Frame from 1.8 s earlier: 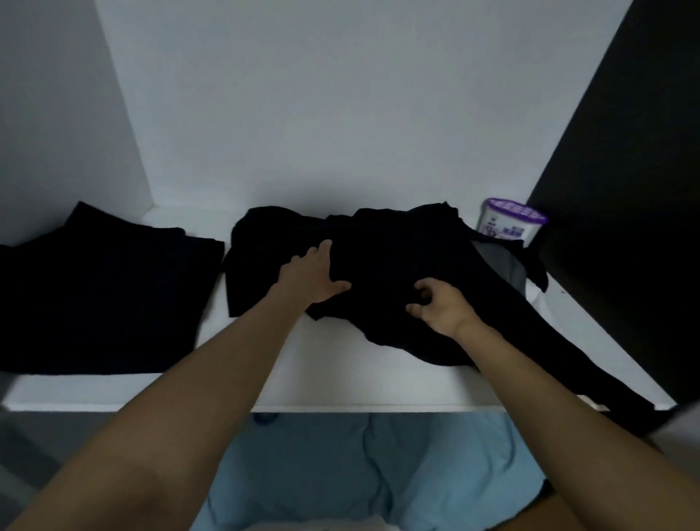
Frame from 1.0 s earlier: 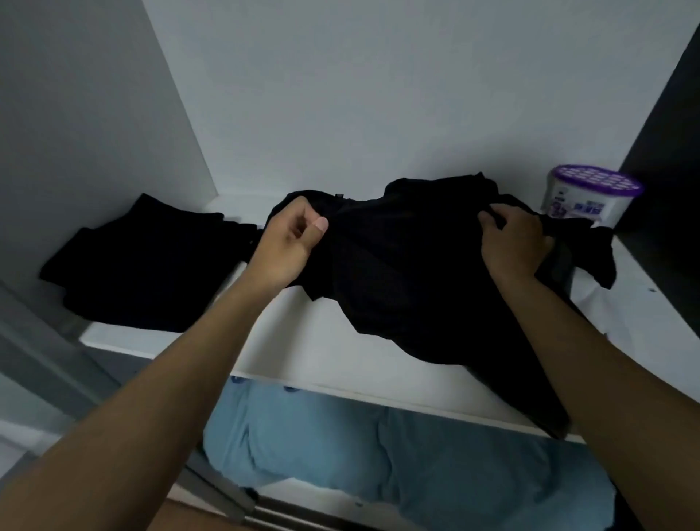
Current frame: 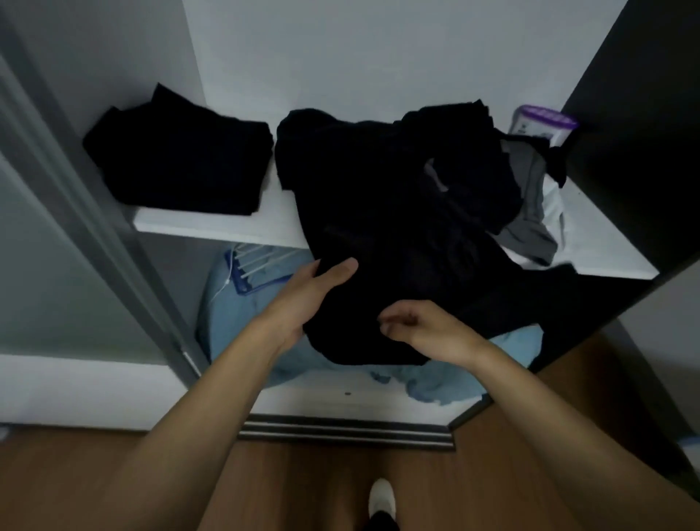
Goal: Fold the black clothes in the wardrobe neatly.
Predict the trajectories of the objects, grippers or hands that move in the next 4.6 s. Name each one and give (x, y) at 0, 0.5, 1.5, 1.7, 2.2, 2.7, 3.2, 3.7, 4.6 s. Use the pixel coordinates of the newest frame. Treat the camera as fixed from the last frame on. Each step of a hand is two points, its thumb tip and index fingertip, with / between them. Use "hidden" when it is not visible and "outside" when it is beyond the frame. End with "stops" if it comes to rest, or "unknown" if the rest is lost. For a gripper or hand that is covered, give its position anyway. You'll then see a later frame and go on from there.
plain black long-sleeved top: (394, 268) (299, 320) outside outside outside outside outside outside outside
left hand: (360, 262)/(363, 256) (330, 443)/(335, 446) outside outside outside outside outside outside outside
right hand: (382, 329)/(374, 326) (305, 389)/(305, 382) outside outside outside outside outside outside outside

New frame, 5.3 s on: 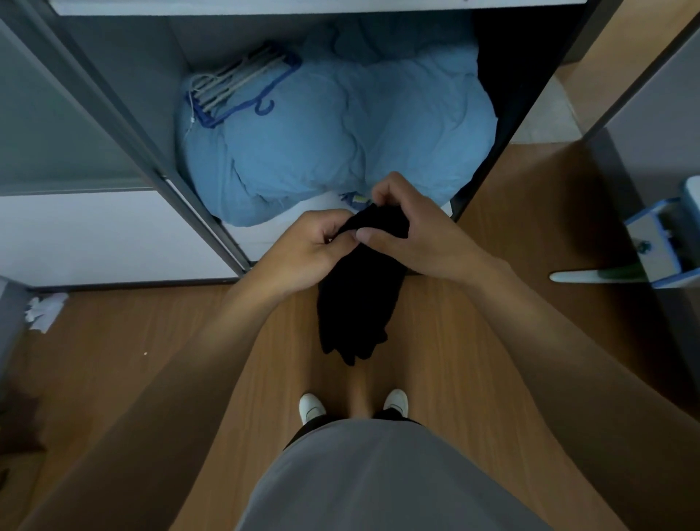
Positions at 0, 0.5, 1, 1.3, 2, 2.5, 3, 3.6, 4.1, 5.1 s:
plain black long-sleeved top: (359, 287) (343, 306) (361, 284) (361, 276) (341, 302) (331, 297) (332, 289) (337, 287) (323, 257) (305, 274)
left hand: (356, 232)/(347, 250) (328, 265)/(320, 248) (327, 251)/(324, 241) (330, 260)/(334, 254) (308, 260)/(302, 280) (306, 263)/(306, 272) (291, 253)/(299, 267) (295, 296)/(287, 306) (285, 301)/(290, 288) (196, 296)/(201, 288)
right hand: (361, 229)/(374, 210) (344, 234)/(343, 234) (324, 212)/(328, 210) (323, 204)/(328, 204) (327, 250)/(318, 243) (330, 254)/(319, 256) (338, 233)/(336, 238) (312, 200)/(305, 198) (326, 166)/(315, 163) (353, 190)/(322, 189)

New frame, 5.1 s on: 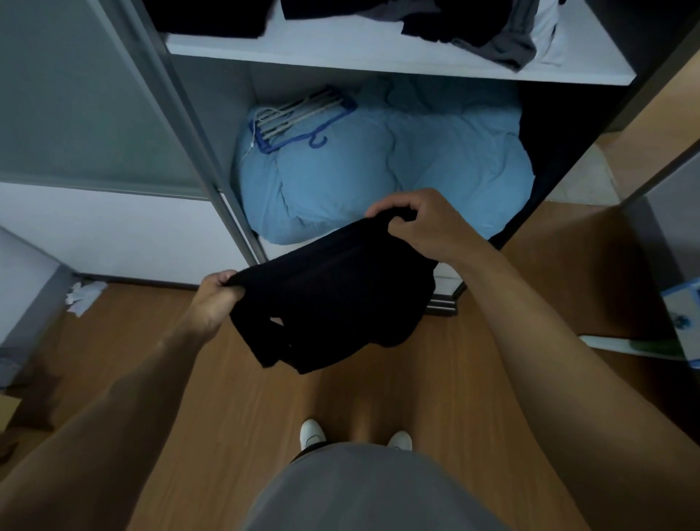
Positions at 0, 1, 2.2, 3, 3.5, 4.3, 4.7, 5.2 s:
plain black long-sleeved top: (339, 293) (348, 301) (384, 285) (366, 301) (362, 316) (359, 312) (363, 336) (364, 324)
left hand: (236, 299)/(243, 293) (267, 257)/(279, 252) (362, 276)/(363, 288) (338, 252)/(342, 260) (329, 234)/(360, 256) (334, 279)/(349, 289) (318, 287)/(336, 298) (320, 290)/(329, 305)
right hand: (397, 224)/(370, 219) (388, 271)/(389, 275) (393, 197)/(385, 199) (429, 246)/(422, 262) (378, 289)/(380, 287) (389, 295)/(384, 289) (408, 296)/(402, 297) (425, 285)/(445, 264)

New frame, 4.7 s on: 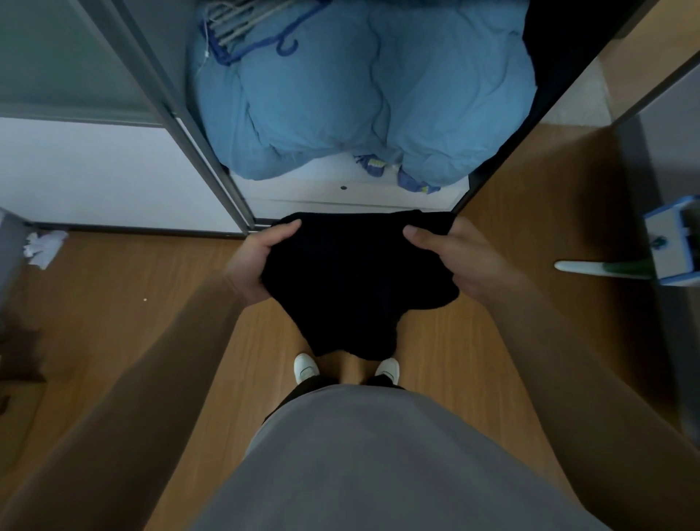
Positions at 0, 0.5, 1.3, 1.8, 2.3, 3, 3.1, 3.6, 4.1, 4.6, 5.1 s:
plain black long-sleeved top: (355, 274) (354, 260) (349, 279) (367, 257) (371, 237) (342, 275) (339, 276) (267, 234) (220, 3) outside outside
left hand: (302, 222)/(323, 234) (304, 225)/(315, 242) (292, 237)/(288, 237) (316, 240)/(320, 227) (308, 188)/(325, 203) (272, 264)/(276, 258) (272, 278)/(266, 243) (209, 190)/(212, 183) outside outside outside
right hand: (404, 228)/(397, 229) (422, 214)/(443, 190) (382, 270)/(381, 263) (397, 226)/(380, 228) (451, 161)/(421, 171) (365, 244)/(364, 249) (365, 247)/(368, 254) (295, 237)/(317, 188) outside outside outside

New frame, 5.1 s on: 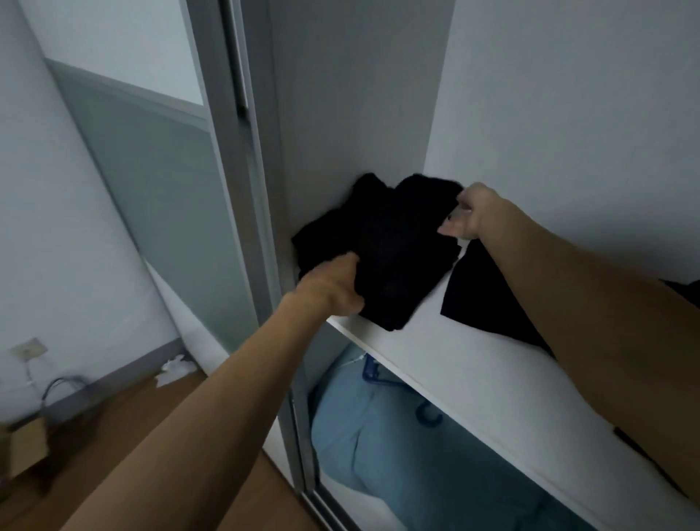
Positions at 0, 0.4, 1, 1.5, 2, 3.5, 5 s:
plain black long-sleeved top: (394, 241) (385, 248) (371, 254) stops
black top with white logo: (492, 296) (492, 296) (492, 296) (603, 300) (615, 333) outside outside
left hand: (361, 298)/(357, 260) (375, 258)/(358, 244) (570, 332)/(568, 281) (589, 293)/(589, 301) (620, 365)/(652, 382) outside outside
right hand: (451, 196)/(443, 203) (437, 229)/(441, 227) (691, 287)/(692, 285) outside (688, 342)/(662, 391) outside unknown

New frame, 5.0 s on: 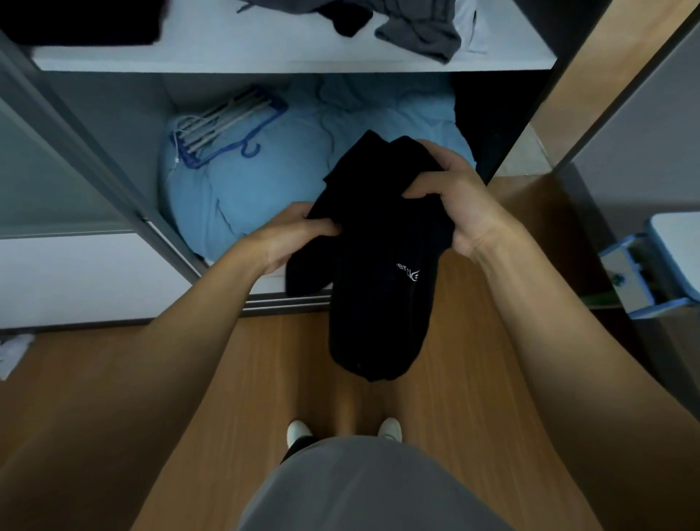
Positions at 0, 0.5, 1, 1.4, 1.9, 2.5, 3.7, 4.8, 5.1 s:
black top with white logo: (381, 252) (379, 257) (379, 235) (377, 266) (361, 285) (357, 280) (361, 291) (360, 300) (351, 285)
left hand: (342, 234)/(342, 235) (313, 192)/(318, 191) (309, 215)/(297, 217) (372, 236)/(379, 234) (364, 201)/(379, 209) (335, 288)/(331, 282) (342, 227)/(339, 260) (373, 235)/(377, 239) (353, 237)/(361, 248)
right hand: (400, 200)/(389, 167) (420, 223)/(403, 184) (398, 187)/(388, 174) (397, 197)/(396, 185) (386, 259)/(402, 220) (367, 200)/(360, 191) (401, 231)/(411, 249) (381, 269)/(365, 238) (389, 255)/(376, 232)

